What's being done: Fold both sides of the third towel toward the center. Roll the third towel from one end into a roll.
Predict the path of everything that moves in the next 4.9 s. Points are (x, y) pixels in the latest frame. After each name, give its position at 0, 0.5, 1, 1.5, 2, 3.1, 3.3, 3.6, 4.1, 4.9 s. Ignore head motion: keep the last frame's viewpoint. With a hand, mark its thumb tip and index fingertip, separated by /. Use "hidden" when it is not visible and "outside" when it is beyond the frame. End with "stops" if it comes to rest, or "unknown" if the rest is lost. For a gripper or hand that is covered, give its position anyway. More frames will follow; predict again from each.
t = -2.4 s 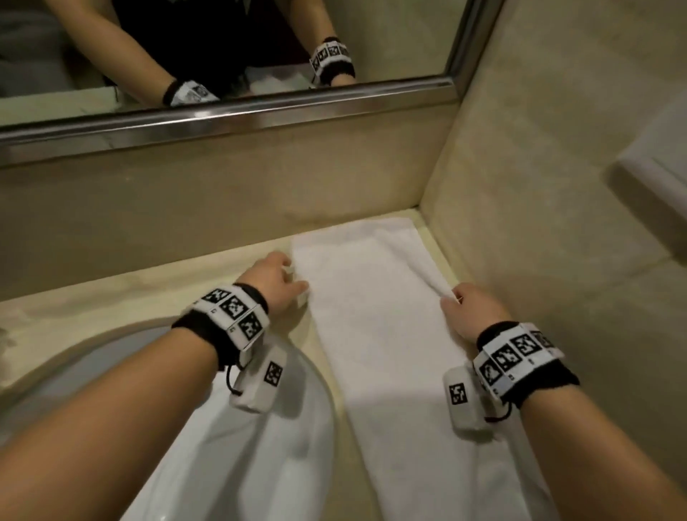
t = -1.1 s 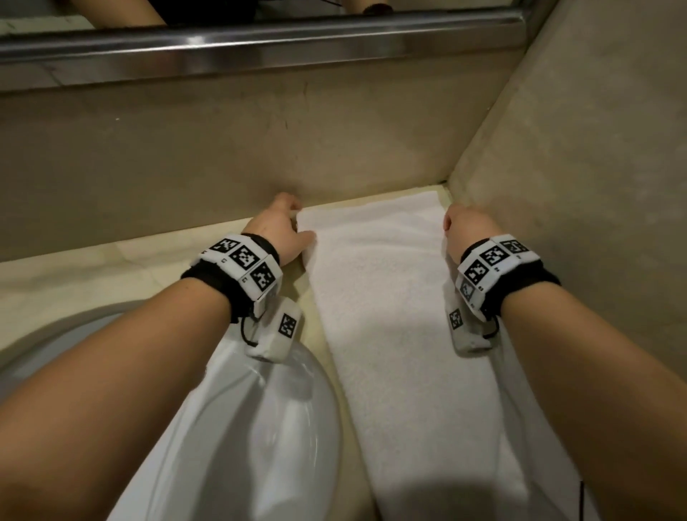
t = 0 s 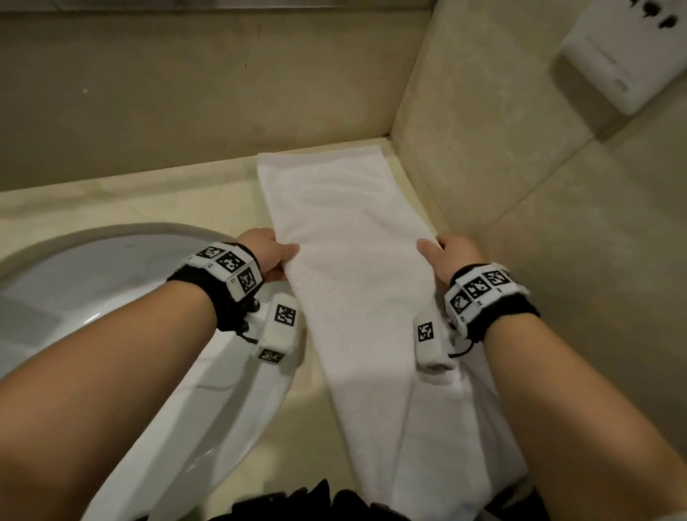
white towel with red logo: (378, 344) (372, 339) (373, 333) (374, 332) (372, 340) (376, 336) (361, 337) (361, 337) (366, 337) (373, 333)
left hand: (300, 245)/(296, 246) (317, 289)/(313, 287) (335, 363)/(332, 361) (322, 398)/(313, 401) (326, 466)/(314, 475) (310, 457)/(310, 475) (286, 388)/(280, 375) (289, 293)/(280, 260) (291, 256)/(278, 218) (261, 198)/(266, 191)
right hand: (422, 240)/(430, 251) (425, 281)/(430, 285) (444, 350)/(433, 333) (459, 383)/(451, 367) (478, 438)/(471, 419) (510, 434)/(503, 438) (454, 373)/(450, 376) (385, 262)/(380, 253) (366, 239)/(366, 205) (391, 193)/(395, 191)

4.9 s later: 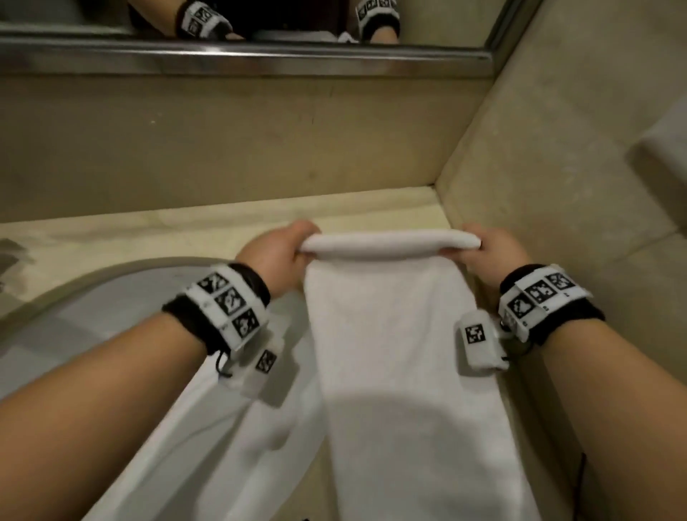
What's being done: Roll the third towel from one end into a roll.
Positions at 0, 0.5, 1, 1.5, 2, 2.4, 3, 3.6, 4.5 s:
white towel with red logo: (406, 387) (391, 333) (388, 305) (383, 319) (380, 302) (377, 299) (375, 299) (397, 352) (429, 467)
left hand: (315, 247)/(319, 240) (312, 203)/(299, 192) (307, 175)/(298, 155) (309, 203)/(302, 187) (304, 169)/(300, 155) (313, 203)/(301, 186) (288, 187)/(281, 182) (381, 397)/(384, 388) outside
right hand: (440, 249)/(445, 248) (414, 200)/(418, 189) (419, 172)/(426, 156) (414, 200)/(416, 192) (418, 168)/(418, 152) (414, 156)/(417, 166) (404, 177)/(415, 166) (450, 387)/(448, 385) outside

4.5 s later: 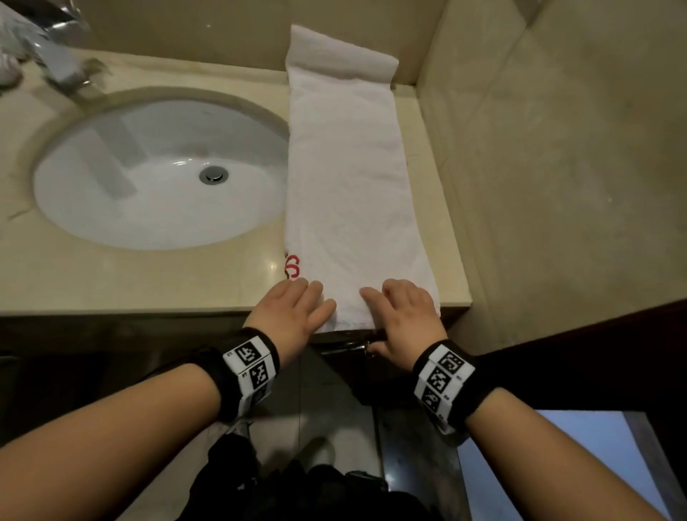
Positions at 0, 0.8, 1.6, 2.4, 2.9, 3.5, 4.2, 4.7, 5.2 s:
white towel with red logo: (349, 188) (345, 180) (341, 181) (341, 163) (336, 157) (336, 156) (337, 170) (339, 173) (334, 184)
left hand: (286, 361)/(315, 320) (285, 279)/(288, 270) (278, 269)/(269, 265) (271, 245)/(277, 238) (292, 244)/(291, 236) (276, 227)/(278, 212) (285, 222)/(287, 216) (300, 252)/(306, 220) (311, 239)/(313, 217)
right hand: (368, 345)/(364, 290) (344, 332)/(356, 273) (408, 287)/(412, 268) (391, 254)/(394, 252) (365, 278)/(368, 257) (368, 231)/(377, 225) (378, 229)/(375, 232) (359, 233)/(356, 229) (359, 236)/(358, 233)

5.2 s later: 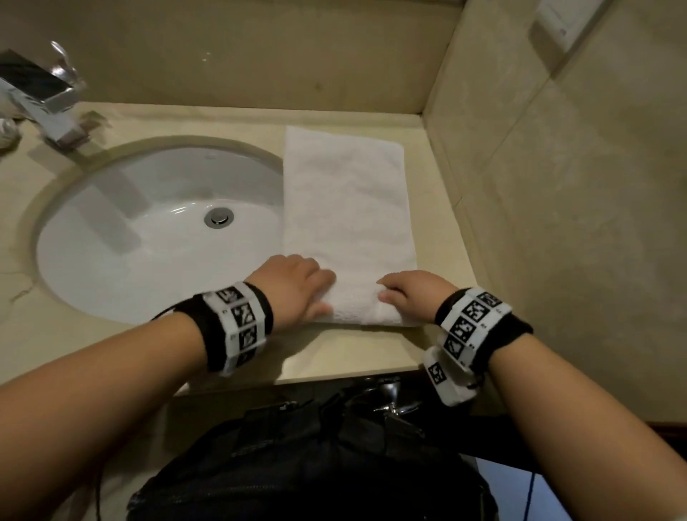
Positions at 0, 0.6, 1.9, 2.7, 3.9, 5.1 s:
white towel with red logo: (349, 238) (352, 252) (353, 261) (355, 268) (353, 276) (349, 252)
left hand: (328, 302)/(328, 273) (329, 322)/(326, 279) (338, 300)/(341, 257) (335, 292)/(337, 257) (333, 274)/(332, 240) (306, 273)/(332, 219)
right hand: (378, 291)/(375, 284) (368, 298)/(374, 295) (377, 301)/(377, 272) (384, 288)/(398, 255) (382, 283)/(382, 240) (393, 286)/(382, 236)

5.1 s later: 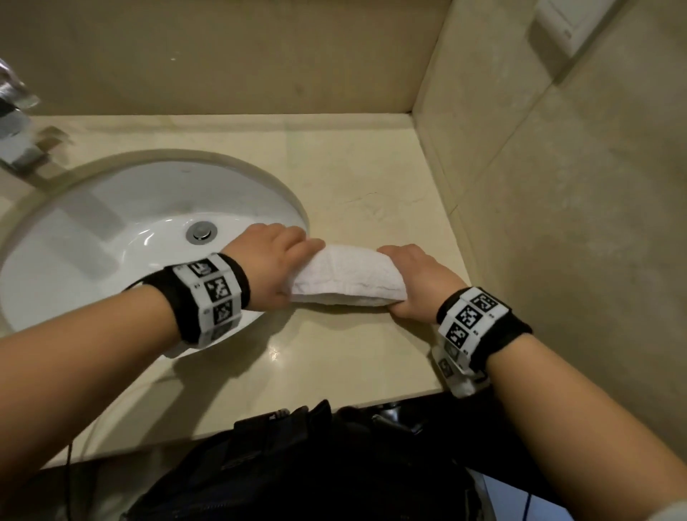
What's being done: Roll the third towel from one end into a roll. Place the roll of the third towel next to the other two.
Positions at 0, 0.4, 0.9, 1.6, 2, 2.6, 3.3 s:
white towel with red logo: (341, 274) (338, 274) (177, 282) outside outside outside outside
left hand: (296, 300)/(320, 240) (308, 304)/(317, 235) (112, 309)/(136, 237) outside outside outside outside
right hand: (389, 307)/(375, 253) (388, 301)/(380, 253) (249, 302)/(238, 241) outside outside outside outside

